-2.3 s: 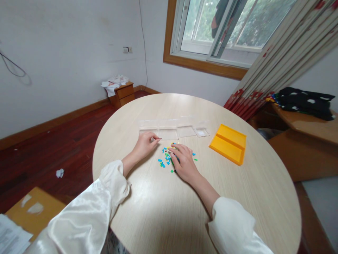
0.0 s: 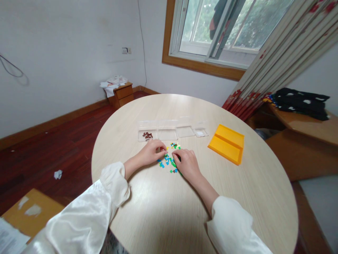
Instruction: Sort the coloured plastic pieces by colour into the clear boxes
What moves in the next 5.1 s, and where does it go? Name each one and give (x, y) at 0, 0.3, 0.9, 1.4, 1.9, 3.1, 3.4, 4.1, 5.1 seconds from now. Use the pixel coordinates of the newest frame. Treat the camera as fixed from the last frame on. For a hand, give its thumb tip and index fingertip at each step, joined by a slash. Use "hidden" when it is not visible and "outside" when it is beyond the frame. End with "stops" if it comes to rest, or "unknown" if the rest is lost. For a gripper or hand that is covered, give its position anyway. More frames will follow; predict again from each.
small brown plastic piece: hidden hidden hidden (175, 156) (174, 155) (151, 133) (146, 133) hidden hidden
left hand: (167, 152)/(165, 153) (167, 152)/(165, 153) (167, 152)/(165, 153) (166, 152)/(165, 153) (165, 150)/(165, 151) (151, 135)/(152, 137) (147, 134)/(148, 134) (148, 135)/(149, 136) (149, 134)/(150, 136)
right hand: (174, 155)/(172, 156) (176, 154)/(173, 155) (175, 156)/(171, 155) (176, 155)/(173, 155) (176, 154)/(175, 157) (177, 147)/(174, 144) (175, 145)/(174, 145) (180, 145)/(176, 146) (179, 146)/(176, 146)

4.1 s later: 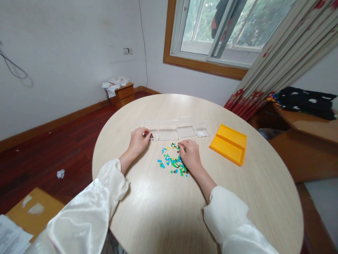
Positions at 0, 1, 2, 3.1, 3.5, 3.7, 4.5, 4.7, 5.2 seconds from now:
small brown plastic piece: (178, 145) (178, 145) (168, 147) hidden hidden hidden hidden hidden hidden
small brown plastic piece: hidden hidden hidden (173, 148) (172, 147) (172, 148) (170, 148) (169, 148) (146, 132)
left hand: (149, 135)/(150, 136) (150, 134)/(151, 136) (167, 149)/(167, 149) (149, 135)/(147, 139) (150, 134)/(147, 140) (150, 133)/(147, 140) (168, 150)/(169, 150) (168, 150)/(169, 151) (147, 133)/(146, 136)
right hand: (180, 145)/(177, 146) (180, 146)/(177, 147) (170, 147)/(169, 149) (176, 148)/(173, 148) (174, 149)/(171, 149) (173, 149)/(172, 151) (172, 148)/(170, 151) (172, 147)/(170, 151) (183, 147)/(179, 147)

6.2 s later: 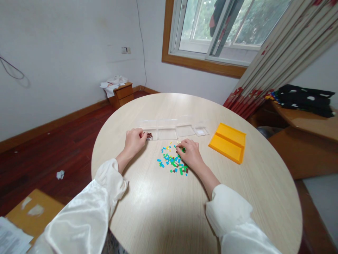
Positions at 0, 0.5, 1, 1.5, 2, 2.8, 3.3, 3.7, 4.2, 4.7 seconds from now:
small brown plastic piece: (177, 147) (178, 145) (167, 148) (163, 142) (148, 134) hidden hidden hidden hidden hidden
small brown plastic piece: hidden (177, 151) (177, 151) (177, 151) (177, 151) (173, 149) (169, 150) (151, 134) (145, 132) hidden
left hand: (145, 133)/(142, 140) (151, 135)/(147, 141) (168, 150)/(168, 150) (162, 144)/(163, 144) (147, 135)/(148, 134) (165, 146)/(164, 147) (168, 151)/(169, 154) (152, 135)/(152, 138) (145, 133)/(145, 134) (154, 137)/(153, 140)
right hand: (178, 148)/(176, 149) (179, 145)/(178, 148) (170, 148)/(168, 150) (174, 148)/(171, 149) (177, 151)/(177, 154) (173, 150)/(171, 151) (169, 152)/(164, 149) (176, 150)/(171, 143) (191, 154)/(184, 155) (189, 164)/(183, 167)

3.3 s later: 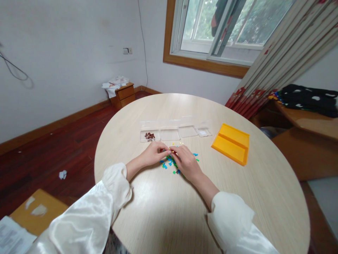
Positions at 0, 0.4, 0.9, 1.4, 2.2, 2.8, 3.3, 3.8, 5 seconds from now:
small brown plastic piece: (172, 151) (153, 134) (147, 133) hidden hidden hidden hidden hidden hidden
small brown plastic piece: hidden hidden hidden hidden (179, 165) (179, 165) (178, 164) (177, 159) (177, 151)
left hand: (171, 152)/(171, 155) (154, 136)/(154, 139) (147, 134)/(147, 134) (156, 138)/(156, 140) (176, 158)/(177, 159) (175, 163)/(175, 165) (174, 164)/(177, 166) (173, 161)/(177, 162) (174, 153)/(176, 152)
right hand: (172, 153)/(167, 149) (179, 151)/(174, 144) (194, 155)/(187, 156) (192, 166)/(186, 168) (189, 161)/(187, 164) (187, 163)/(186, 165) (187, 163)/(186, 166) (187, 163)/(185, 165) (184, 160)/(182, 160)

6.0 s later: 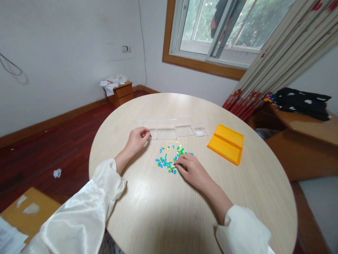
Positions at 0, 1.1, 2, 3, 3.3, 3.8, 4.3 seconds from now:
small brown plastic piece: (172, 171) (176, 168) (176, 154) (142, 129) hidden hidden hidden
small brown plastic piece: (175, 164) (181, 156) (179, 156) hidden hidden hidden hidden
small brown plastic piece: hidden hidden hidden (186, 171) (186, 171) (185, 170) (179, 162)
left hand: (149, 134)/(150, 135) (174, 169)/(177, 171) (175, 156)/(177, 155) (142, 130)/(144, 130) (144, 131)/(145, 130) (170, 153)/(167, 156) (179, 165)/(181, 163)
right hand: (176, 165)/(174, 166) (184, 158)/(179, 158) (182, 158)/(179, 158) (191, 158)/(187, 159) (195, 167)/(188, 171) (187, 169)/(185, 173) (181, 163)/(179, 160)

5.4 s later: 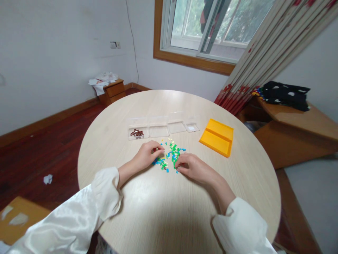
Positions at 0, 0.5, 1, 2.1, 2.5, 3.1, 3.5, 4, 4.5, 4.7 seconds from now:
small brown plastic piece: (164, 150) (136, 130) hidden hidden hidden hidden hidden hidden hidden hidden
small brown plastic piece: (176, 168) (176, 166) (176, 162) (171, 153) (162, 144) (138, 131) hidden hidden hidden hidden
small brown plastic piece: hidden hidden hidden hidden hidden (184, 158) (184, 157) (177, 152) (170, 155) (158, 142)
left hand: (163, 151)/(163, 152) (135, 131)/(138, 131) (139, 131)/(140, 132) (169, 156)/(172, 154) (160, 145)/(163, 146) (136, 132)/(139, 131) (136, 133)/(139, 133) (159, 145)/(160, 144) (168, 156)/(168, 157) (156, 142)/(158, 144)
right hand: (179, 168)/(175, 171) (179, 167)/(177, 170) (180, 162)/(176, 165) (173, 152)/(175, 150) (180, 149)/(178, 149) (185, 161)/(185, 162) (185, 159)/(185, 163) (178, 154)/(176, 157) (173, 155)/(170, 159) (179, 154)/(177, 156)

